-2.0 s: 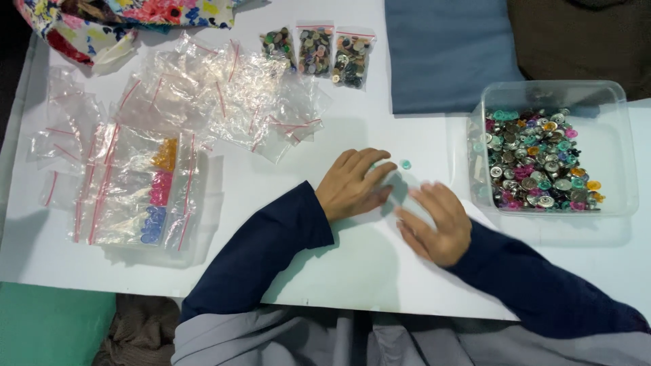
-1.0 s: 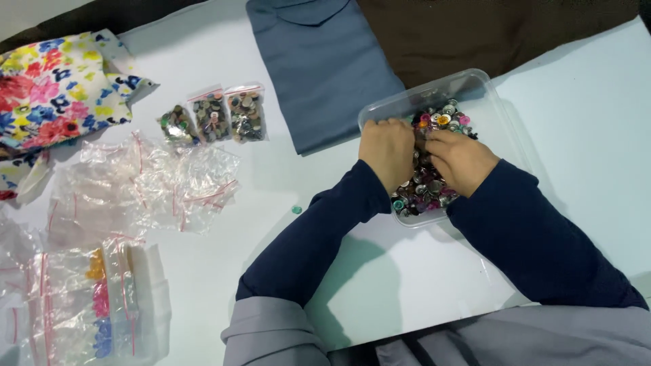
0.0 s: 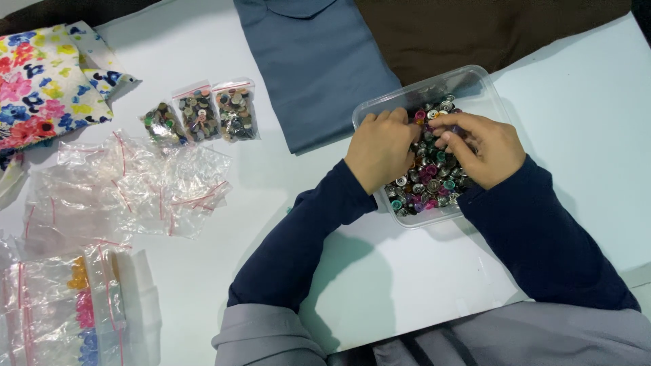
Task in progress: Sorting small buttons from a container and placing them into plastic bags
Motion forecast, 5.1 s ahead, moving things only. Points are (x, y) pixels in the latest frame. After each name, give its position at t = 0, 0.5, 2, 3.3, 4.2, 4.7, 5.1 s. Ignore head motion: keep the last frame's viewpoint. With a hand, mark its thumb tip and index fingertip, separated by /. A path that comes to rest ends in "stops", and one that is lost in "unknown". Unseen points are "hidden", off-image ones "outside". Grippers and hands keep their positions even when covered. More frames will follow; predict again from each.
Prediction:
teal button: hidden hidden hidden (286, 215) (275, 214) (269, 213) (269, 213)
left hand: (408, 156)/(408, 144) (403, 145)/(402, 141) (261, 231)/(254, 223) (264, 224)/(257, 214) (293, 232)/(286, 225) (429, 173)/(413, 120) (420, 164)/(408, 120)
right hand: (446, 134)/(434, 121) (445, 137)/(431, 131) (303, 238)/(297, 231) (293, 216)/(292, 203) (370, 266)/(366, 259) (432, 177)/(428, 113) (428, 180)/(427, 123)

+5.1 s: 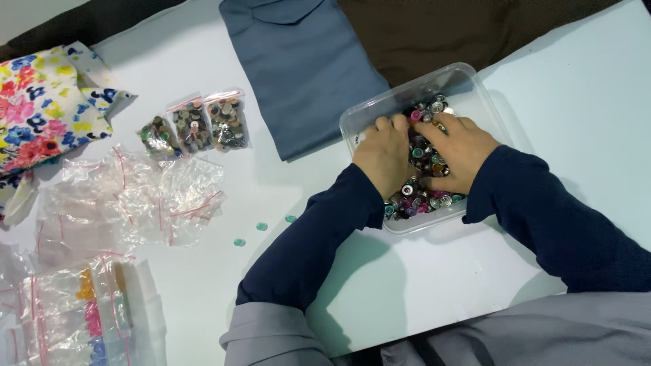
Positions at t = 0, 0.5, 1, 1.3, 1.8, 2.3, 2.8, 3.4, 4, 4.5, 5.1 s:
teal button: hidden hidden hidden hidden hidden hidden hidden (442, 127) (325, 237) hidden hidden
teal button: hidden hidden hidden hidden hidden hidden hidden (382, 163) (284, 224) (288, 211) hidden
left hand: (413, 167)/(399, 123) (417, 148)/(425, 127) (418, 140)/(431, 125) (427, 155)/(433, 125) (419, 193)/(420, 136) (414, 165)/(420, 160) (398, 150)/(399, 154) (406, 167)/(391, 166) (289, 229)/(286, 218) (292, 224)/(293, 213) (294, 217)/(293, 205)
right hand: (421, 184)/(418, 126) (433, 142)/(432, 124) (440, 134)/(430, 111) (431, 136)/(425, 105) (449, 149)/(427, 133) (451, 139)/(439, 129) (436, 154)/(437, 139) (434, 135)/(443, 124) (320, 241)/(322, 230) (316, 211)/(302, 206) (310, 212)/(300, 207)

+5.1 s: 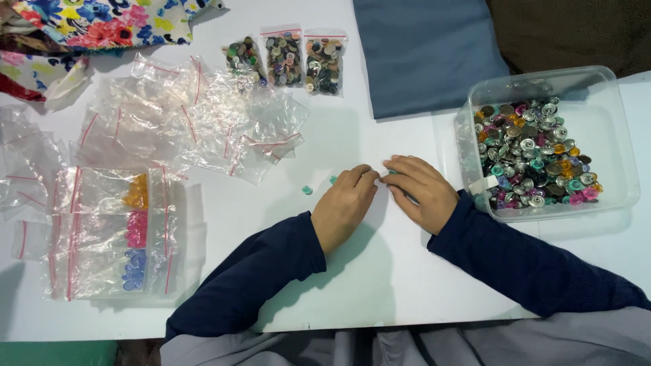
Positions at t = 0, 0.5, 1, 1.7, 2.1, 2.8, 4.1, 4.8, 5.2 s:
left hand: (373, 186)/(376, 174) (374, 189)/(376, 169) (397, 205)/(407, 179) (492, 162)/(485, 158) (473, 142)/(478, 150) (502, 134)/(506, 126) (311, 179)/(318, 159) (308, 205)/(311, 196) (316, 202)/(323, 191)
right hand: (391, 186)/(383, 178) (395, 185)/(385, 179) (407, 236)/(397, 239) (490, 155)/(483, 138) (492, 163)/(486, 142) (516, 143)/(518, 128) (380, 234)/(373, 225) (337, 201)/(332, 194) (344, 194)/(338, 188)

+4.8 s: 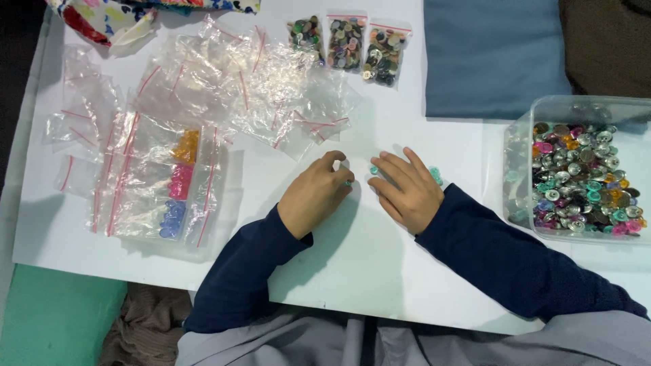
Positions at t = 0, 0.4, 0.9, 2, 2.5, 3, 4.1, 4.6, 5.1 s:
teal button: hidden hidden hidden hidden hidden hidden hidden (571, 149) (376, 148)
left hand: (344, 188)/(349, 180) (352, 186)/(361, 176) (354, 185)/(366, 167) (375, 170)/(378, 165) (543, 207)/(552, 185) (528, 179)/(545, 145) (539, 144)/(543, 135) (585, 143)/(593, 138) (373, 153)/(377, 129)
right hand: (375, 188)/(371, 180) (383, 183)/(379, 176) (382, 181)/(372, 164) (460, 228)/(454, 212) (547, 197)/(572, 135) (557, 182)/(564, 151) (547, 190)/(542, 169) (608, 154)/(604, 148) (438, 220)/(430, 208)

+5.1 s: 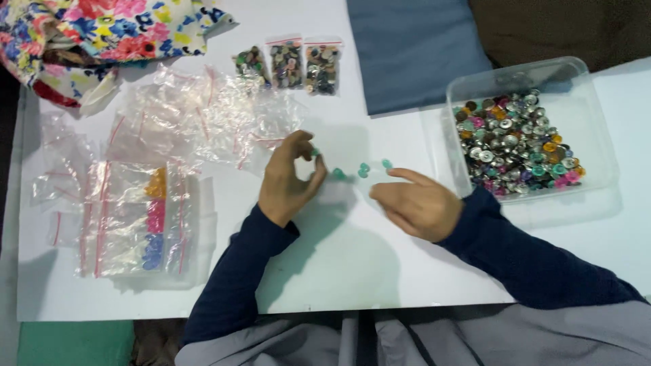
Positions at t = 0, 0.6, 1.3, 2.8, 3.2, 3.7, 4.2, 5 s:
small clear zip bag: (255, 158) (255, 158) (275, 152) (306, 198) (307, 202) (304, 206) (304, 201) (295, 207)
teal button: (315, 153) (296, 168) (277, 183) stops
left hand: (317, 157)/(312, 136) (288, 188)/(285, 175) (264, 172)/(256, 151) (293, 187)/(294, 184) (298, 196)/(292, 192) (302, 208)/(288, 199) (288, 194)/(305, 180) (289, 192)/(309, 185)
right hand: (383, 206)/(373, 197) (287, 191)/(283, 183) (272, 157)/(272, 145) (303, 190)/(303, 179) (301, 195)/(302, 190) (306, 197)/(303, 196) (306, 194)/(305, 186) (300, 200)/(300, 194)

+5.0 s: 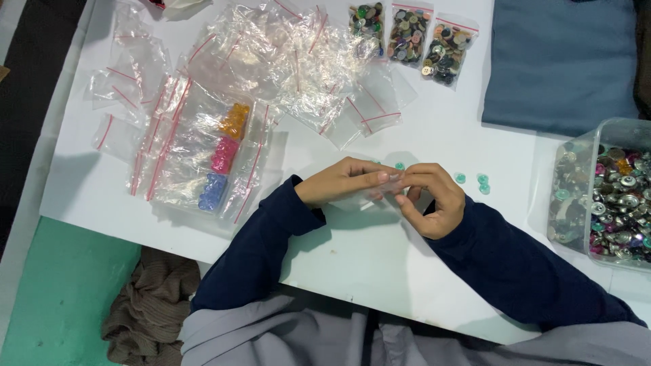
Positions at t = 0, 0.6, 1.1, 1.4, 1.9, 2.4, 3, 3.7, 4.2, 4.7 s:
small clear zip bag: (374, 193) (377, 193) (384, 181) (383, 199) (386, 192) (386, 188) (383, 189) (390, 192) (365, 160) (353, 145)
left hand: (389, 179)/(405, 177) (389, 179)/(408, 178) (356, 136)/(376, 128) (387, 187)/(395, 155) (387, 181)/(394, 163) (388, 178)/(385, 167) (395, 193)/(395, 168) (397, 195)/(408, 177) (371, 147)/(380, 137) (343, 122)/(365, 110)
right hand: (398, 191)/(400, 185) (397, 192)/(391, 181) (405, 182)/(407, 156) (404, 184)/(395, 179) (403, 182)/(407, 176) (399, 187)/(403, 173) (395, 185)/(398, 183) (398, 184)/(398, 184) (413, 181)/(405, 170) (377, 189)/(364, 179)

